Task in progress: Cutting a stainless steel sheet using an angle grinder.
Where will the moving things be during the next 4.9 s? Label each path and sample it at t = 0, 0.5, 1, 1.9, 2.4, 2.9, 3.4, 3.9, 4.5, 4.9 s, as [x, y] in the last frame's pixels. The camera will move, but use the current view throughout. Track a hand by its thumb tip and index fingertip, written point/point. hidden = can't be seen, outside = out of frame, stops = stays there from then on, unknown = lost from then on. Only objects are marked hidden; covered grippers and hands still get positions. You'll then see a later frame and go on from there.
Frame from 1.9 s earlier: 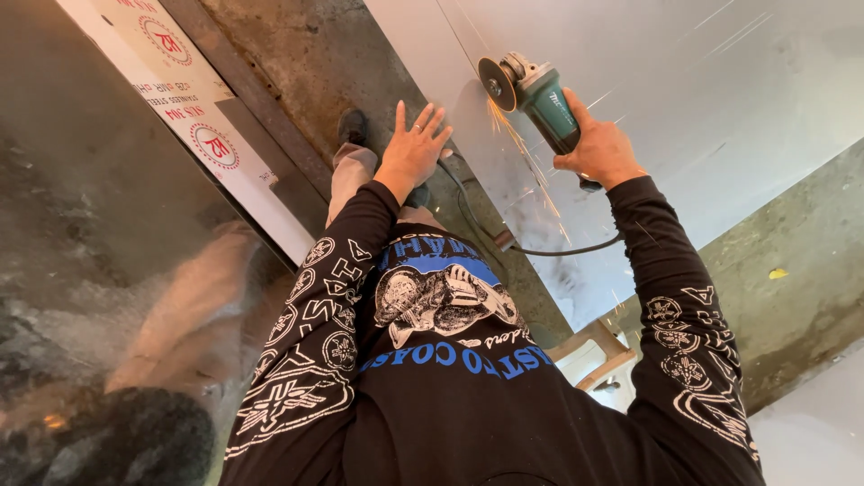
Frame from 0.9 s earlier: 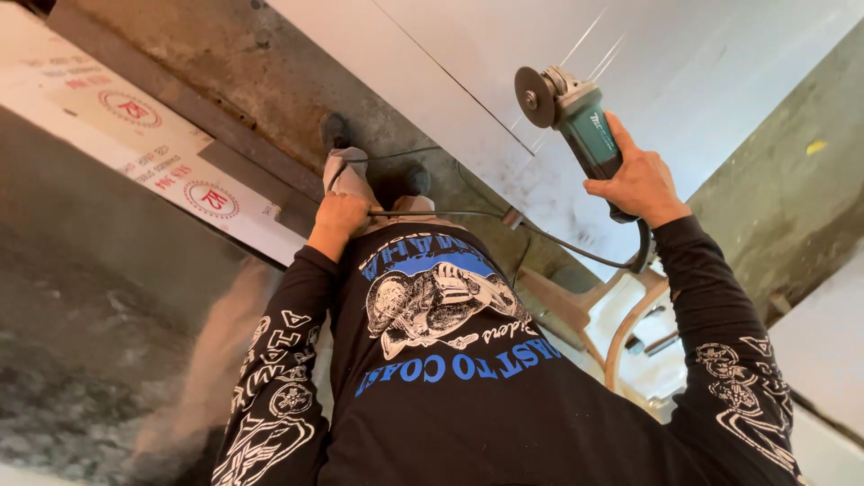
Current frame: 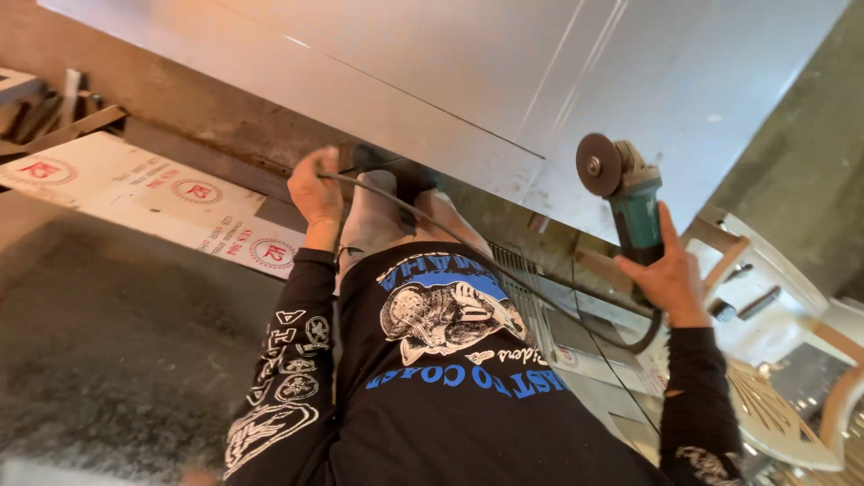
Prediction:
teal angle grinder: [635, 213] [543, 93] [526, 87] [522, 85] [506, 79] [461, 67] [398, 41] [374, 31] [446, 57] [471, 73]
black power cord: [493, 267] [517, 176] [529, 181] [533, 181] [527, 179] [517, 183] [502, 189] [497, 189] [504, 199] [500, 198]
left hand: [346, 155]/[339, 161] [388, 147]/[371, 130] [402, 157]/[397, 134] [398, 153]/[397, 133] [398, 154]/[396, 132] [393, 158]/[394, 135] [392, 157]/[393, 140] [393, 159]/[395, 142] [386, 150]/[390, 133] [383, 153]/[385, 133]
right hand: [618, 259]/[668, 198] [575, 144]/[556, 69] [565, 126]/[530, 58] [564, 126]/[527, 60] [549, 117]/[514, 50] [507, 105]/[469, 34] [447, 81]/[403, 3] [424, 70]/outside [491, 97]/[454, 20] [516, 114]/[481, 38]

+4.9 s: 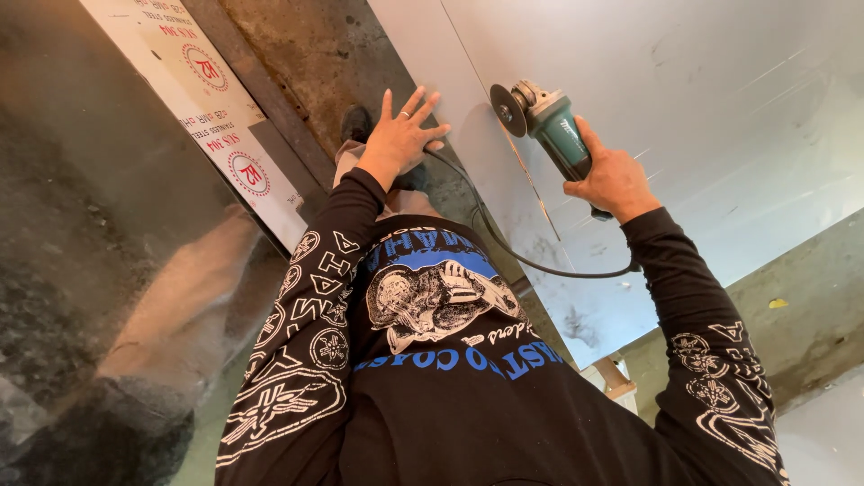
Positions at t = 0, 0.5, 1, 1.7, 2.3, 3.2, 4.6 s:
teal angle grinder: [556, 134] [560, 126] [532, 47] outside outside [524, 60] [555, 166]
black power cord: [502, 244] [504, 233] [477, 195] [458, 151] [443, 122] [467, 212] [485, 262]
left hand: [437, 144]/[446, 129] [402, 189]/[398, 177] [340, 185]/[321, 205] [339, 200]/[322, 221] [334, 205]/[316, 231] [342, 220]/[314, 239] [351, 231]/[318, 248]
right hand: [569, 189]/[583, 114] [572, 183]/[586, 106] [545, 110]/[559, 21] [526, 30]/outside outside [542, 122]/[551, 33] [569, 219]/[576, 146]

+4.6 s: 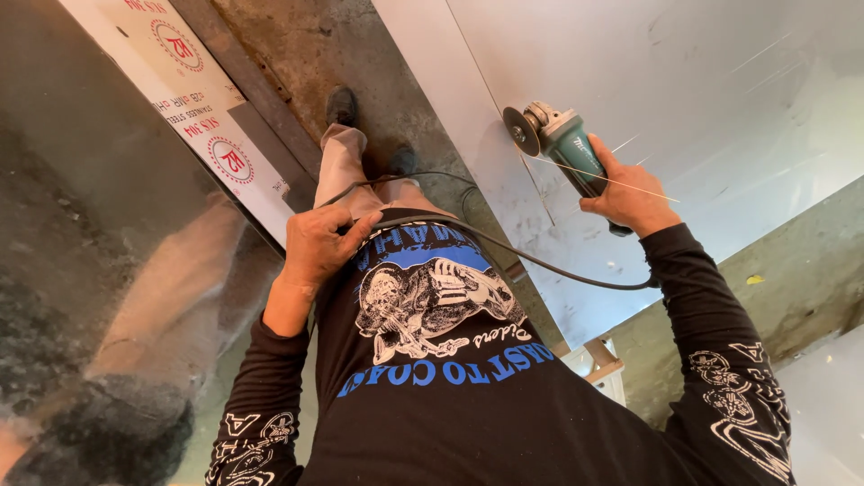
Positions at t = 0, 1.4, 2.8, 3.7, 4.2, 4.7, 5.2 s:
teal angle grinder: [572, 154] [570, 152] [557, 145] [554, 135] [553, 133] [556, 125] [553, 119]
right hand: [585, 206]/[595, 134] [581, 204]/[593, 130] [568, 199]/[580, 127] [566, 190]/[578, 116] [564, 189]/[580, 113] [563, 182]/[579, 102] [562, 177]/[580, 99]

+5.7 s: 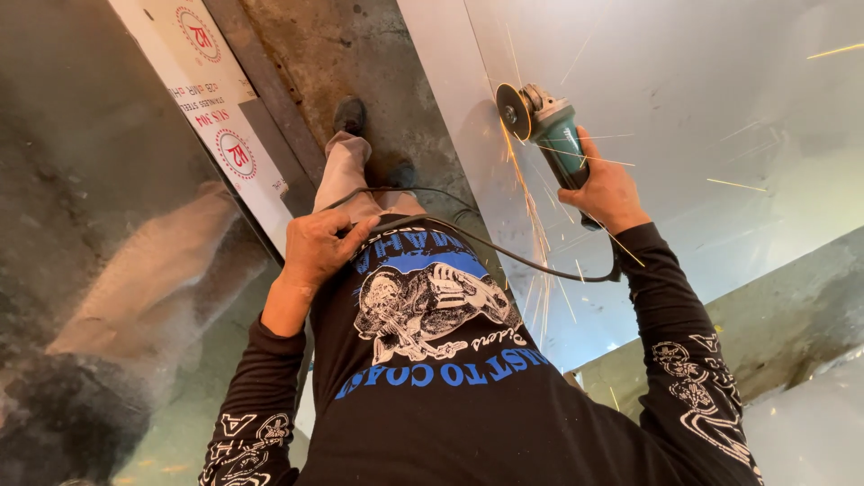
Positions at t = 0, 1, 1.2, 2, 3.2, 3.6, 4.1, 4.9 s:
teal angle grinder: [558, 142] [552, 109] [554, 116] [553, 120] [543, 78] [546, 109] [549, 107] [541, 86]
black power cord: [499, 250] [495, 223] [497, 231] [502, 229] [493, 207] [498, 221] [500, 223] [491, 211]
right hand: [563, 196]/[585, 124] [558, 165]/[581, 91] [562, 172]/[584, 99] [560, 175]/[577, 103] [548, 133]/[567, 57] [552, 163]/[573, 90] [552, 163]/[572, 91] [546, 144]/[567, 69]

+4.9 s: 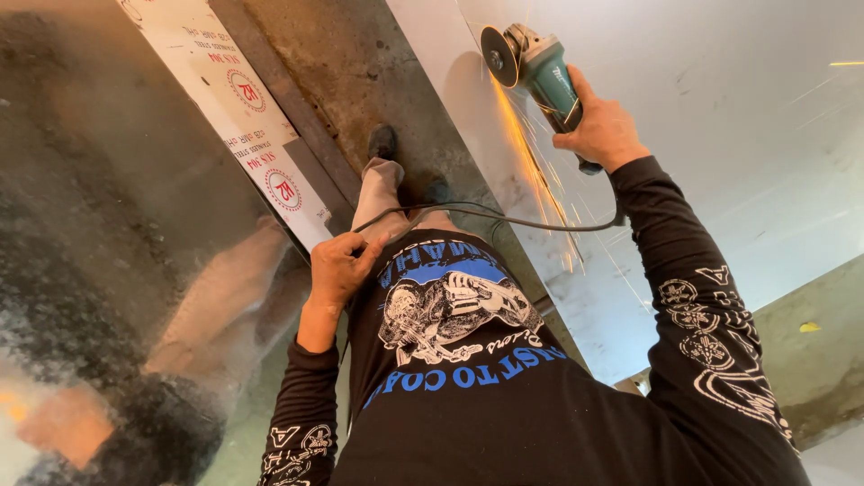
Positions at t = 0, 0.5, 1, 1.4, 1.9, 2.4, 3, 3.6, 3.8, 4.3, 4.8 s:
teal angle grinder: [548, 84] [558, 112] [561, 109] [563, 106] [549, 77] [543, 54] [555, 91] [572, 114] [569, 119] [561, 93] [561, 92]
black power cord: [502, 219] [510, 239] [513, 238] [513, 234] [499, 220] [498, 210] [511, 230] [520, 242] [518, 248] [513, 233] [512, 232]
right hand: [559, 142]/[574, 63] [571, 168]/[586, 91] [572, 164]/[586, 87] [574, 160]/[589, 82] [559, 135]/[575, 53] [553, 115]/[570, 28] [568, 151]/[582, 70] [580, 171]/[599, 93] [576, 176]/[596, 99] [568, 152]/[589, 72] [569, 151]/[589, 71]

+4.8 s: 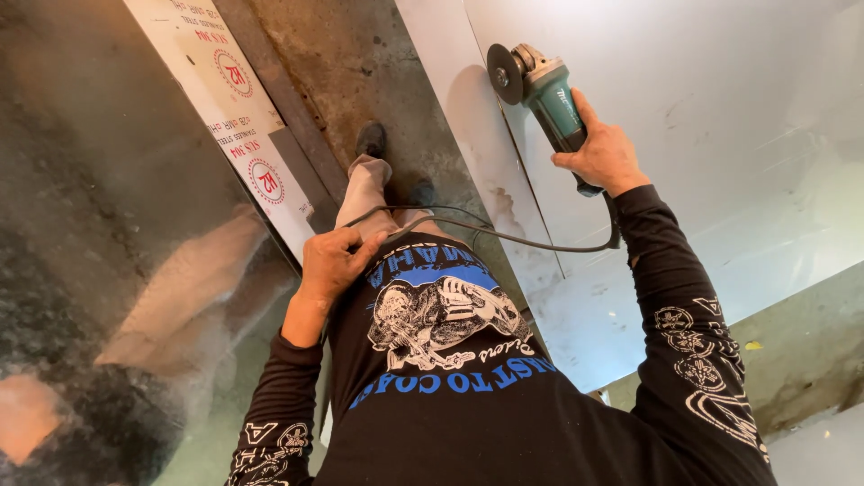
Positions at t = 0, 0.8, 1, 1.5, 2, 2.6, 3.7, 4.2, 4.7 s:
teal angle grinder: [551, 104] [554, 105] [553, 101] [539, 49] [537, 31] [544, 78] [549, 96] [547, 83] [542, 75]
black power cord: [499, 235] [500, 234] [499, 234] [490, 210] [485, 195] [495, 222] [499, 232] [496, 224] [496, 222]
right hand: [556, 161]/[578, 86] [560, 164]/[580, 88] [559, 158]/[582, 81] [546, 111]/[569, 26] [543, 92]/[566, 4] [553, 136]/[571, 56] [557, 155]/[578, 75] [554, 140]/[575, 60] [552, 134]/[571, 53]

